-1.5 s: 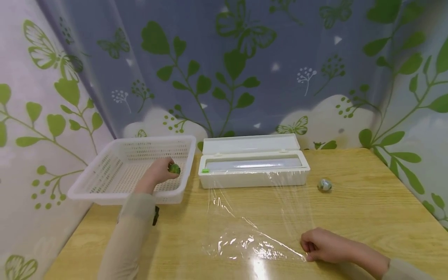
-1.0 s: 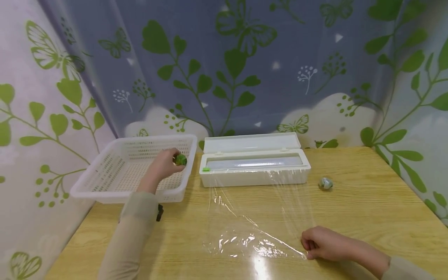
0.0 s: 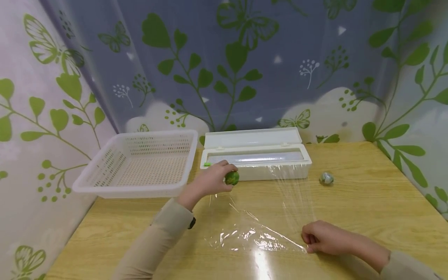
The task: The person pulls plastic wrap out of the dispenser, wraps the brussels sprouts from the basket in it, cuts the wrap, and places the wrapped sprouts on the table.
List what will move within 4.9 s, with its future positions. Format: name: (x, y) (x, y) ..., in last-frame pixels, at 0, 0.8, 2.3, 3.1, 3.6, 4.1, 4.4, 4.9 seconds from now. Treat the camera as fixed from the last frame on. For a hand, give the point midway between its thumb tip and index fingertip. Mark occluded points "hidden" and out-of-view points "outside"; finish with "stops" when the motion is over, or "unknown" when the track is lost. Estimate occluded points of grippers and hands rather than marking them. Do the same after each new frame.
green brussels sprout: (232, 177) (261, 219) (259, 218) (259, 218) (259, 218) (258, 210) (259, 209) (258, 205)
sheet of clear plastic wrap: (261, 214) (265, 211) (262, 213) (261, 205) (261, 203) (260, 202) (261, 202) (260, 198)
left hand: (234, 177) (259, 217) (231, 238) (229, 225) (228, 206) (224, 197) (221, 200) (215, 199)
right hand: (304, 243) (304, 242) (298, 244) (297, 222) (293, 203) (294, 198) stops

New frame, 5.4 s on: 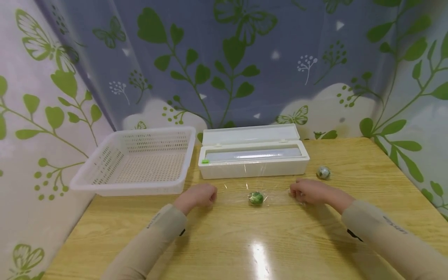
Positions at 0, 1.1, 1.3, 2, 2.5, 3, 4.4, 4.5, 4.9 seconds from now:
green brussels sprout: (255, 198) (256, 199) (256, 199) (256, 199) (256, 199) (257, 197) (254, 186) stops
sheet of clear plastic wrap: (255, 193) (256, 194) (256, 194) (255, 195) (259, 195) (264, 194) (255, 186) (255, 184) (255, 182)
left hand: (211, 198) (211, 201) (212, 202) (207, 198) (226, 197) (250, 197) (248, 184) stops
right hand: (294, 193) (291, 197) (291, 197) (293, 196) (290, 189) (275, 197) (253, 185) (252, 184) (258, 179)

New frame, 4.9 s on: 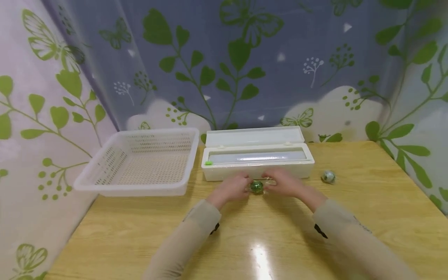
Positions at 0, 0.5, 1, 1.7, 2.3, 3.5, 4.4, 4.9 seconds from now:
sheet of clear plastic wrap: (258, 184) (261, 187) (258, 188) (257, 187) (257, 187) (254, 188) (273, 190) (273, 190)
left hand: (248, 186) (241, 189) (220, 194) (216, 186) (216, 187) (211, 164) stops
right hand: (261, 181) (292, 191) (294, 183) (296, 186) (297, 185) (289, 181) (242, 167) (223, 162)

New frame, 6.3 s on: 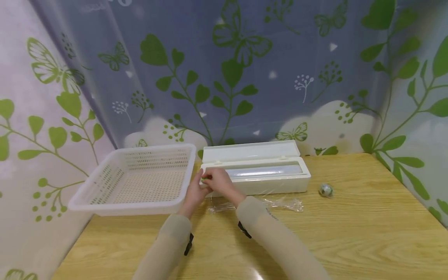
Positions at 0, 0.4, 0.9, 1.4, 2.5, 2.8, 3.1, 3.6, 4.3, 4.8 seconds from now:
green slide cutter tab: (206, 179) (206, 180) hidden hidden hidden hidden hidden hidden (244, 177) (250, 177)
right hand: (204, 178) (205, 178) (208, 179) (210, 179) (218, 179) (219, 179) (221, 178) (230, 177) (242, 176) (248, 176)

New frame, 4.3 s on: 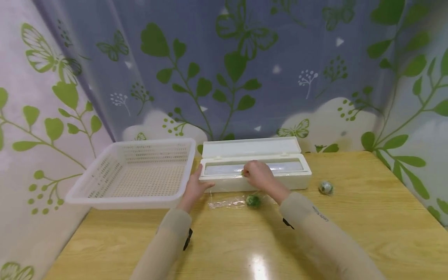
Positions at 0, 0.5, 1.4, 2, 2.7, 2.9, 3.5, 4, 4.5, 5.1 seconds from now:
green slide cutter tab: (244, 173) (250, 173) (252, 173) (264, 173) (275, 172) (278, 172) (287, 171) (297, 171) (299, 170) (301, 170)
right hand: (243, 173) (249, 173) (248, 172) (260, 171) (271, 171) (274, 170) (282, 170) (292, 170) stops

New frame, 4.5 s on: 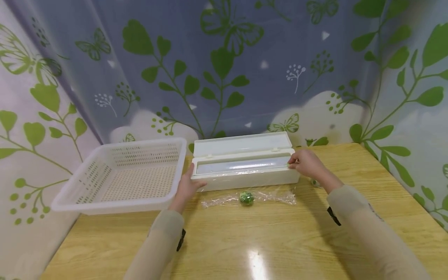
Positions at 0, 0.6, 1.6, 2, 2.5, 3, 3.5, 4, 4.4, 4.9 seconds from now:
left hand: (201, 171) (201, 171) (201, 171) (202, 171) (212, 183) (216, 196) (214, 198) (208, 209) (208, 202) (209, 198)
right hand: (285, 165) (287, 165) (292, 164) (292, 165) (291, 165) (279, 173) (282, 185) (280, 199) (281, 196) (286, 191)

